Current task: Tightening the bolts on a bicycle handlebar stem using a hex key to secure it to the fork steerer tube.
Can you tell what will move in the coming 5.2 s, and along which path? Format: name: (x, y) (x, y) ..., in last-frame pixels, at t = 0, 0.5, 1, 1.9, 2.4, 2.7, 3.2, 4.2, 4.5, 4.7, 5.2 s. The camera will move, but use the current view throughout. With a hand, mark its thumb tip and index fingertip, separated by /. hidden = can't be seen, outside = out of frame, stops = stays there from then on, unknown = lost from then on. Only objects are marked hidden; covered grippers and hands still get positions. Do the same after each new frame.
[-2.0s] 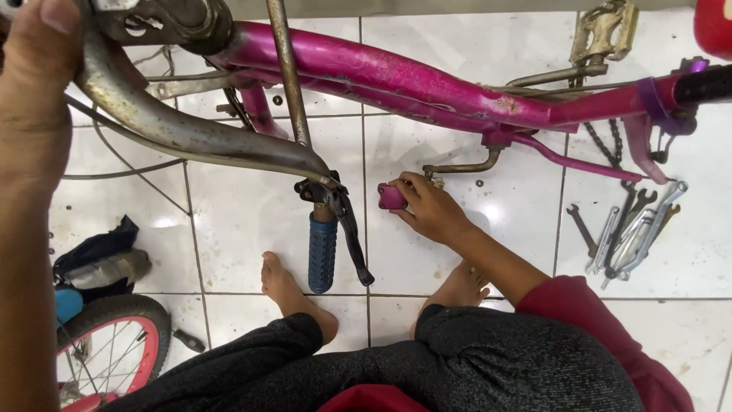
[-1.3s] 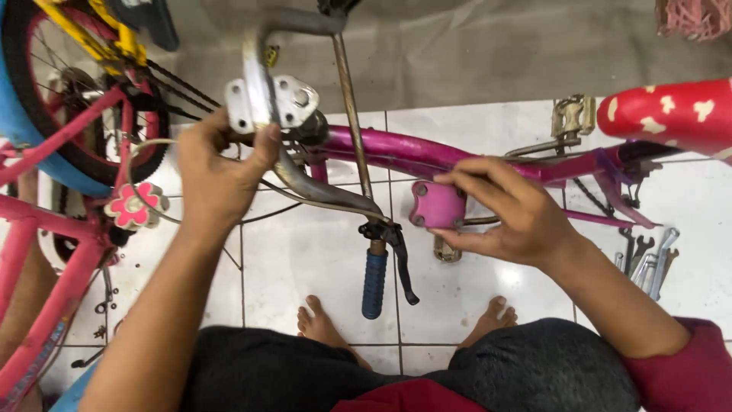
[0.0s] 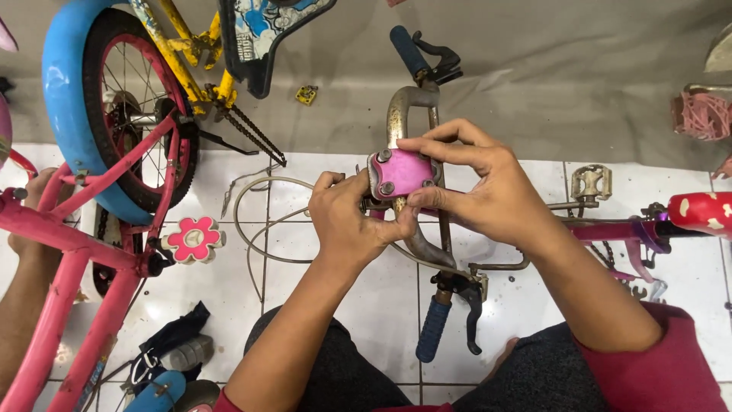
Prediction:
pink stem clamp plate: (404, 173) (401, 171) (419, 174) (442, 132) (465, 165) (425, 173) (411, 161) (407, 176) (406, 178) (406, 175) (408, 171)
left hand: (410, 208)/(382, 200) (414, 201)/(380, 190) (413, 203)/(387, 178) (418, 208)/(386, 143) (408, 210)/(382, 147) (417, 210)/(364, 137) (411, 207)/(376, 153) (419, 207)/(377, 150) (419, 203)/(382, 148) (414, 197)/(385, 147) (415, 198)/(390, 147)
right hand: (408, 208)/(403, 148) (423, 205)/(419, 132) (438, 201)/(431, 140) (478, 129)/(459, 86) (465, 118)/(448, 87) (402, 117)/(372, 136) (452, 95)/(413, 120) (412, 198)/(419, 153) (421, 197)/(422, 135) (417, 201)/(425, 143) (427, 201)/(428, 135)

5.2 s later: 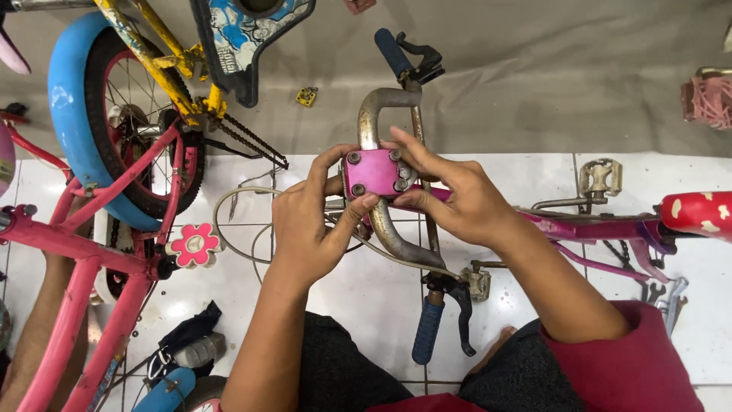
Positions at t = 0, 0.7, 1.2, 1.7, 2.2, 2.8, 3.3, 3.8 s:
left hand: (377, 200)/(353, 149) (373, 206)/(358, 151) (376, 197)/(352, 148) (362, 167)/(352, 154) (364, 166)/(351, 128) (371, 169)/(347, 125) stops
right hand: (396, 202)/(392, 136) (399, 201)/(383, 146) (390, 200)/(383, 145) (391, 204)/(388, 146) stops

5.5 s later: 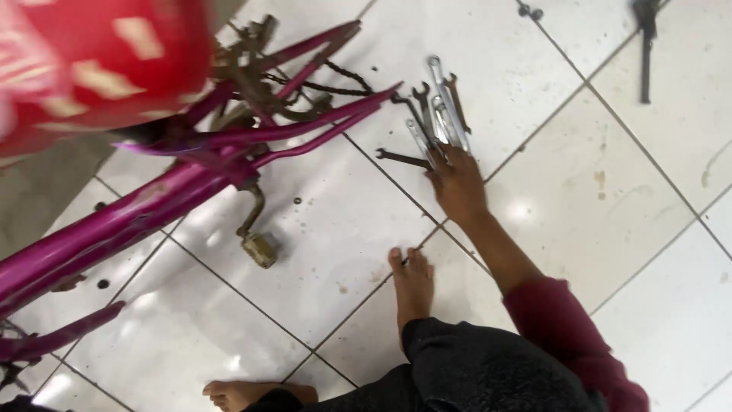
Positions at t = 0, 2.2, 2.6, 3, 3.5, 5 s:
silver hex key: hidden (202, 198) outside outside outside outside
right hand: (427, 172)/(430, 150) (252, 255)/(244, 245) outside outside outside outside

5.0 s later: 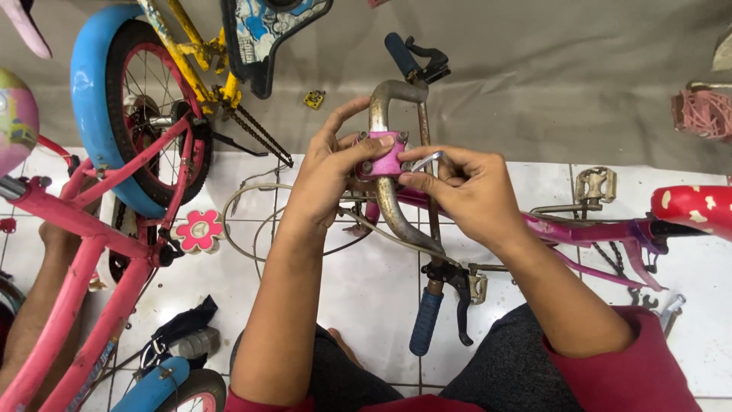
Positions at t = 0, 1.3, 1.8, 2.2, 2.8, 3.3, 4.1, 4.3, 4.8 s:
silver hex key: (423, 161) (426, 172) (423, 160) (419, 156) (413, 155) (433, 152) (421, 154) (429, 136) (413, 121)
right hand: (402, 180)/(404, 159) (409, 177)/(408, 165) (404, 176)/(412, 167) (405, 167)/(410, 160) (397, 173)/(409, 162) (404, 164)/(411, 159) (391, 179)/(404, 158) (429, 152)/(418, 131) (420, 109)/(407, 102)

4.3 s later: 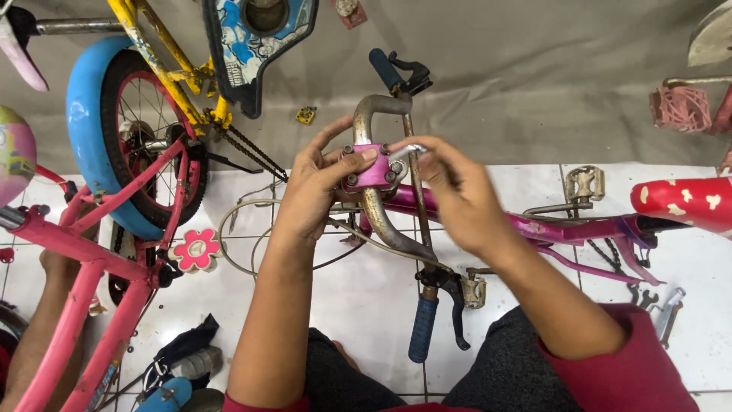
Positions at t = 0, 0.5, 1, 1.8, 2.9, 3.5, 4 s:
silver hex key: (406, 151) (389, 139) (404, 137) (387, 142) (386, 137) (396, 137) (390, 133)
left hand: (370, 157)/(352, 124) (367, 159)/(351, 125) (367, 159)/(350, 125) (362, 149)/(353, 139) (341, 148)/(353, 135) (342, 144)/(350, 137) (358, 149)/(344, 139)
right hand: (406, 167)/(396, 147) (395, 127)/(383, 121) (380, 159)/(385, 147) (383, 152)/(375, 140) (378, 144)/(376, 131) (375, 146)/(381, 134) (377, 143)/(377, 138)

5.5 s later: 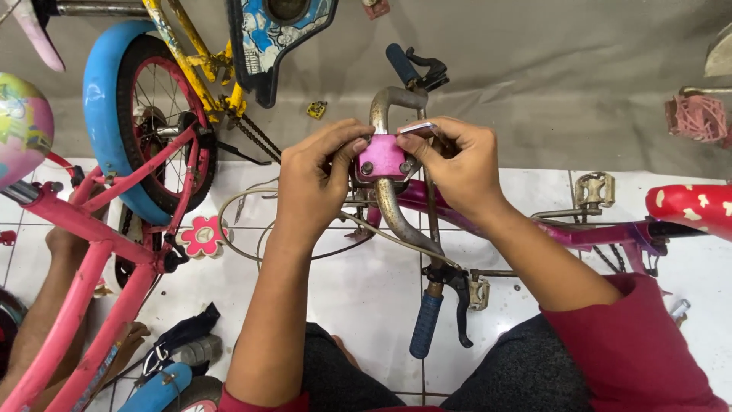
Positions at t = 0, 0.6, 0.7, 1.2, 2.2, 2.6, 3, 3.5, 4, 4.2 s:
steel stem bolt: hidden hidden hidden hidden (367, 138) hidden hidden hidden hidden (348, 152)
left hand: (362, 140)/(373, 134) (376, 138)/(375, 134) (376, 137)/(370, 134) (367, 138)/(370, 130) (373, 144)/(364, 120) (369, 139)/(376, 138) (378, 144)/(373, 136) (379, 145)/(358, 147) (360, 121)/(361, 112) (336, 129)/(352, 124)

